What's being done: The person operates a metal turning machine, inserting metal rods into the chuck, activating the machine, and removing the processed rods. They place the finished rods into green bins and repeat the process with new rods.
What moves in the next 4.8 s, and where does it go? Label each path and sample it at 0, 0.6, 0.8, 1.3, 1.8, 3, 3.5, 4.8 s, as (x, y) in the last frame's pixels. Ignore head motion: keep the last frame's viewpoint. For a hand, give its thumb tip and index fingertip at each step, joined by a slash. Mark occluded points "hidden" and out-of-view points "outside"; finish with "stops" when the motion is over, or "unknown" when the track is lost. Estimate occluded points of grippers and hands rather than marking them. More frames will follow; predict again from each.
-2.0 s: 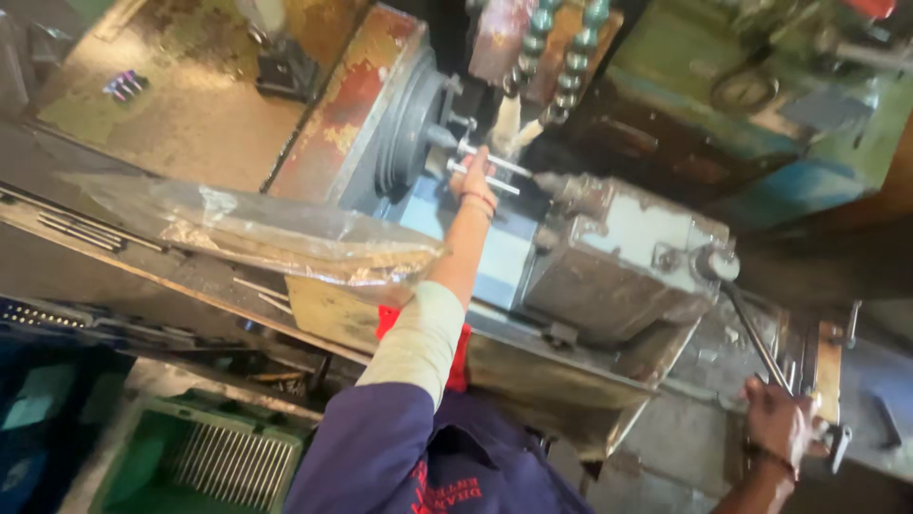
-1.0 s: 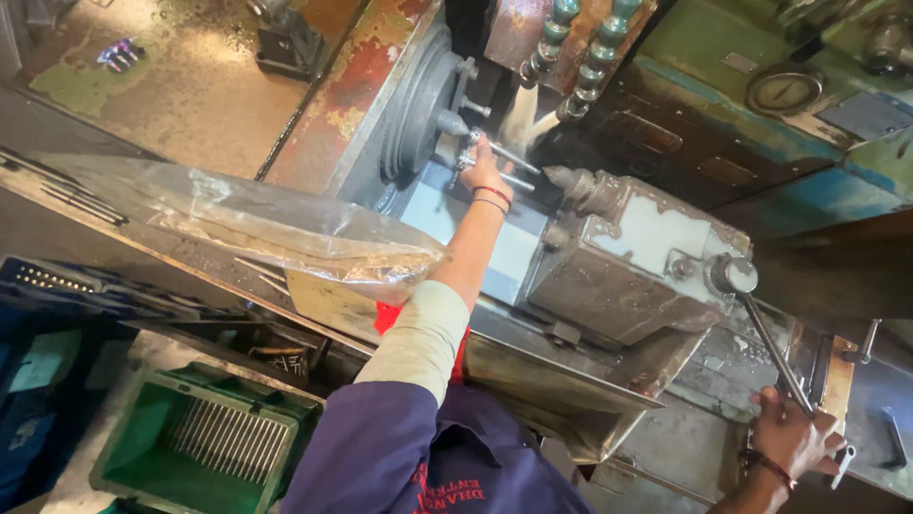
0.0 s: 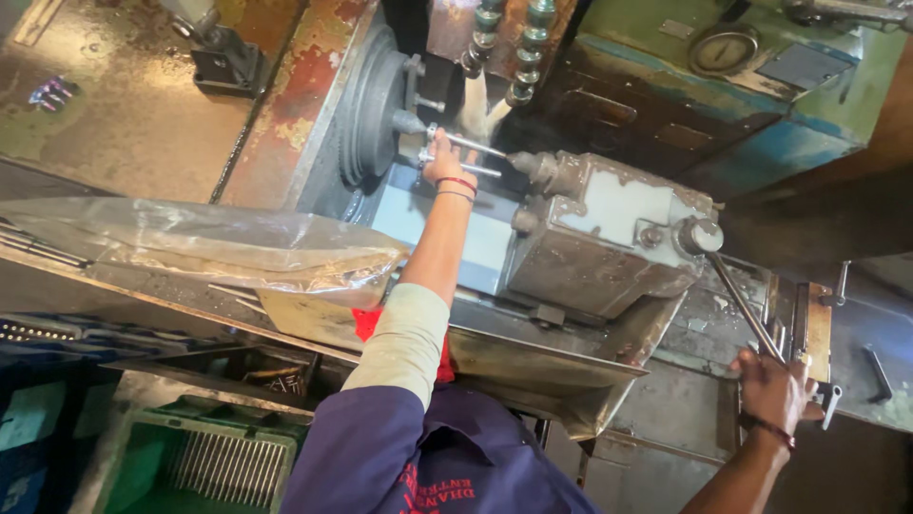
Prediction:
steel rod: (465, 166) (455, 177) (453, 184) (429, 466) outside outside outside outside
metal drive dog clamp with screw: (427, 156) (422, 164) (419, 167) (423, 443) outside outside outside (301, 457)
steel tailstock lever: (746, 308) (767, 335) (767, 335) (767, 335) (767, 335) hidden hidden hidden
left hand: (440, 135)/(441, 133) (438, 147)/(438, 142) (437, 153)/(434, 148) (416, 446)/(427, 406) outside outside (268, 484)/(279, 477) outside
right hand: (741, 356)/(741, 369) (771, 467)/(755, 462) (656, 466)/(649, 483) (614, 478)/(602, 480) (379, 452)/(369, 453) (245, 506)/outside outside (310, 457)/(323, 446)

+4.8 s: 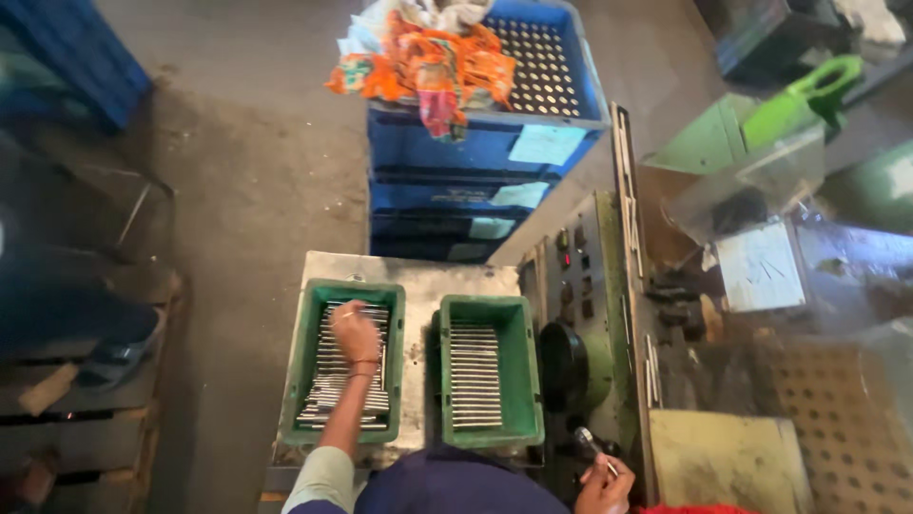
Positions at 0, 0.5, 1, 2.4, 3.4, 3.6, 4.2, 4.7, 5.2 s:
steel rod: hidden hidden (365, 417) (513, 401) (506, 414) (505, 425) (506, 412) (523, 407) (539, 398)
metal drive dog clamp with screw: (586, 438) (550, 429) (570, 424) (546, 366) (530, 369) (538, 378) (535, 371) (546, 379) (562, 370)
left hand: (370, 315)/(368, 305) (382, 384)/(373, 374) (393, 429)/(392, 415) (538, 370)/(544, 357) (529, 359)/(528, 353) (535, 373)/(529, 370) (549, 381)/(542, 375) (574, 403)/(562, 388) (590, 386)/(573, 374)
right hand: (600, 451)/(604, 457) (567, 443)/(571, 443) (586, 439)/(589, 440) (568, 392)/(574, 389) (595, 395)/(576, 392) (573, 394)/(566, 390) (577, 398)/(571, 392) (587, 415)/(589, 410) (607, 398)/(606, 389)

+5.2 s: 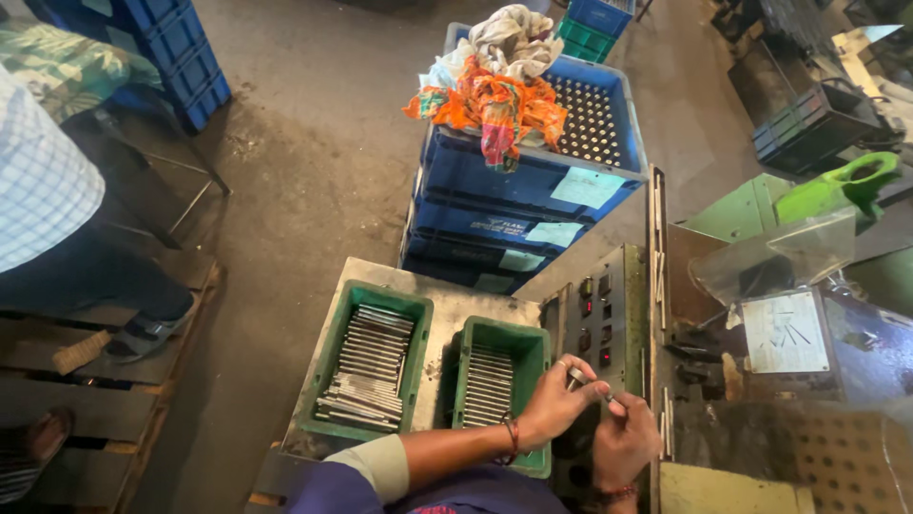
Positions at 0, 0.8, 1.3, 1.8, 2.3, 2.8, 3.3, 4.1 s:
steel rod: (556, 401) (526, 407) (422, 407) (423, 400) (578, 462) outside outside outside
metal drive dog clamp with screw: (578, 377) (544, 373) (433, 384) (429, 375) (605, 432) outside (749, 513) (767, 495)
left hand: (605, 390)/(588, 380) (553, 363)/(543, 373) (453, 383)/(441, 377) (444, 375)/(432, 372) (608, 447)/(606, 433) outside outside outside/(779, 513)
right hand: (619, 407)/(619, 397) (617, 418)/(614, 416) (620, 496)/(613, 497) (619, 513)/(612, 513) outside outside outside outside

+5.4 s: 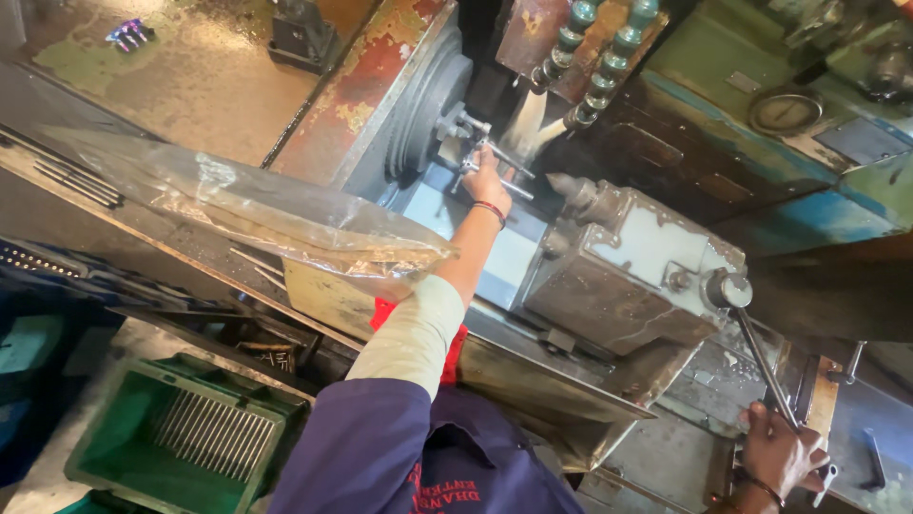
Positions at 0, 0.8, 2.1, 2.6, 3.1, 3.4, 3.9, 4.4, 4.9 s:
steel rod: (499, 181) (506, 176) (497, 319) (183, 472) (208, 505) (210, 499) (194, 489) (289, 474) (233, 459)
steel rod: (505, 158) (521, 152) (488, 167) (488, 167) hidden hidden hidden hidden hidden
metal drive dog clamp with screw: (479, 141) (487, 128) (453, 145) (453, 145) hidden hidden hidden hidden hidden
metal drive dog clamp with screw: (468, 166) (472, 158) (517, 281) (206, 436) (252, 438) (238, 449) (217, 433) (269, 429) (241, 418)
steel tailstock lever: (766, 367) (761, 361) (759, 404) (759, 404) (759, 404) hidden hidden hidden hidden
left hand: (486, 149)/(485, 145) (490, 140)/(492, 136) (504, 315)/(518, 285) (193, 460)/(187, 427) (228, 477)/(212, 460) (213, 482)/(200, 468) (169, 479)/(173, 459) (232, 427)/(261, 432) (215, 449)/(211, 437)
right hand: (753, 398)/(751, 415) (747, 404)/(740, 423) (594, 476)/(574, 479) (542, 485)/(531, 472) (323, 442)/(313, 446) (273, 443)/(270, 457) (239, 425)/(245, 440) (225, 447)/(239, 435) (250, 417)/(265, 419)

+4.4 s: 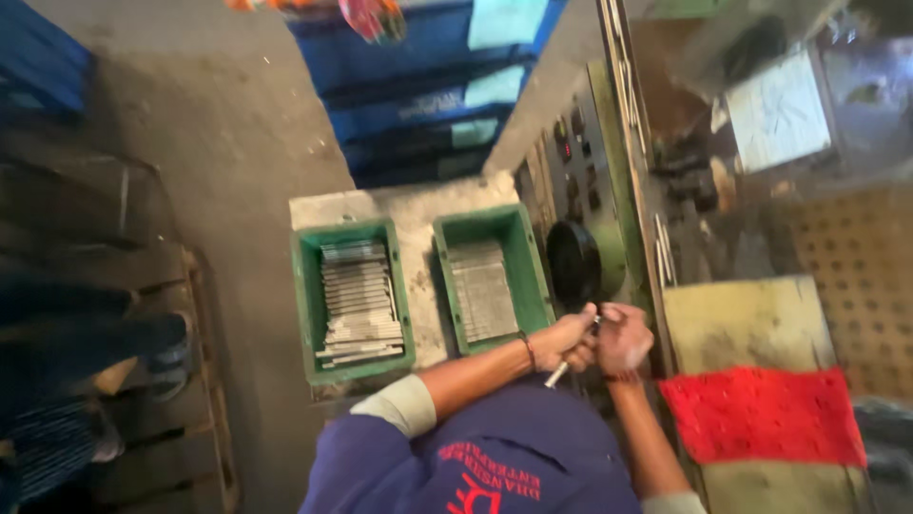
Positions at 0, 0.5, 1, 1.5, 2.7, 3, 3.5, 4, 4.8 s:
steel rod: (571, 356) (578, 311) (571, 303) (538, 340) (478, 260) (482, 242) hidden hidden hidden
metal drive dog clamp with screw: (596, 320) (591, 293) (590, 295) (594, 310) (641, 406) (638, 416) (635, 414) (627, 387) (623, 383)
left hand: (592, 293)/(598, 316) (599, 298)/(589, 286) (595, 305)/(592, 283) (564, 331)/(560, 322) (489, 268)/(487, 255) (497, 253)/(505, 245) (490, 243)/(499, 227) (387, 268)/(392, 251) (395, 273)/(387, 260)
right hand: (612, 307)/(611, 308) (627, 307)/(618, 315) (615, 303)/(600, 311) (607, 325)/(613, 332) (653, 416)/(655, 425) (655, 429)/(656, 438) (653, 424)/(655, 432) (642, 399)/(644, 406) (635, 393)/(638, 400)

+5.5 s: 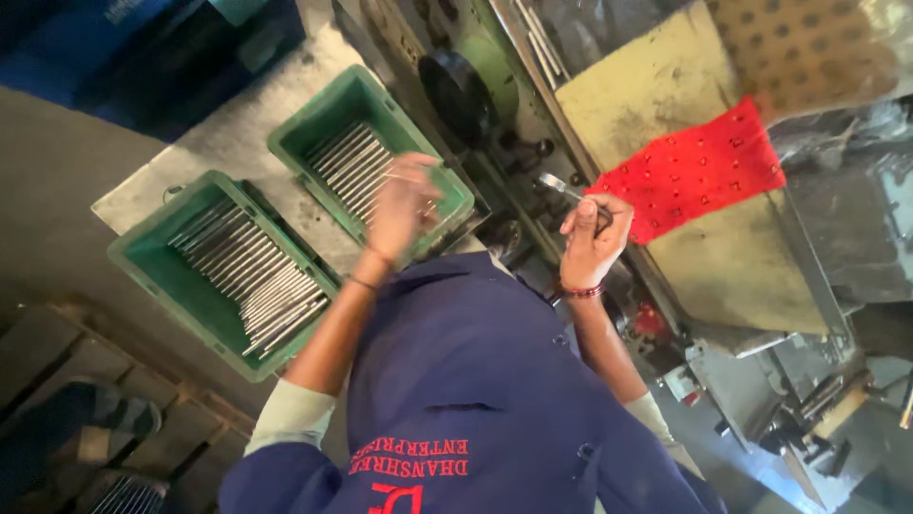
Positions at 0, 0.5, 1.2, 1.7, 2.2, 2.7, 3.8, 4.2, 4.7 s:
steel rod: (407, 200) (533, 240) (531, 226) (519, 232) (509, 242) (538, 261) (705, 219) (853, 253) (855, 142)
metal drive dog clamp with screw: (552, 183) (572, 183) (557, 228) (556, 190) (556, 198) (585, 218) (732, 181) outside (878, 93)
left hand: (406, 171)/(424, 160) (565, 190)/(576, 172) (552, 231)/(567, 218) (536, 189)/(546, 173) (540, 187)/(549, 181) (612, 239)/(593, 217) (774, 195)/(754, 184) outside (901, 99)/(892, 98)
right hand: (589, 204)/(593, 203) (611, 212)/(613, 208) (578, 219)/(564, 235) (602, 226)/(599, 224) (589, 236)/(609, 229) (616, 271)/(638, 250) (768, 219)/(765, 222) outside outside

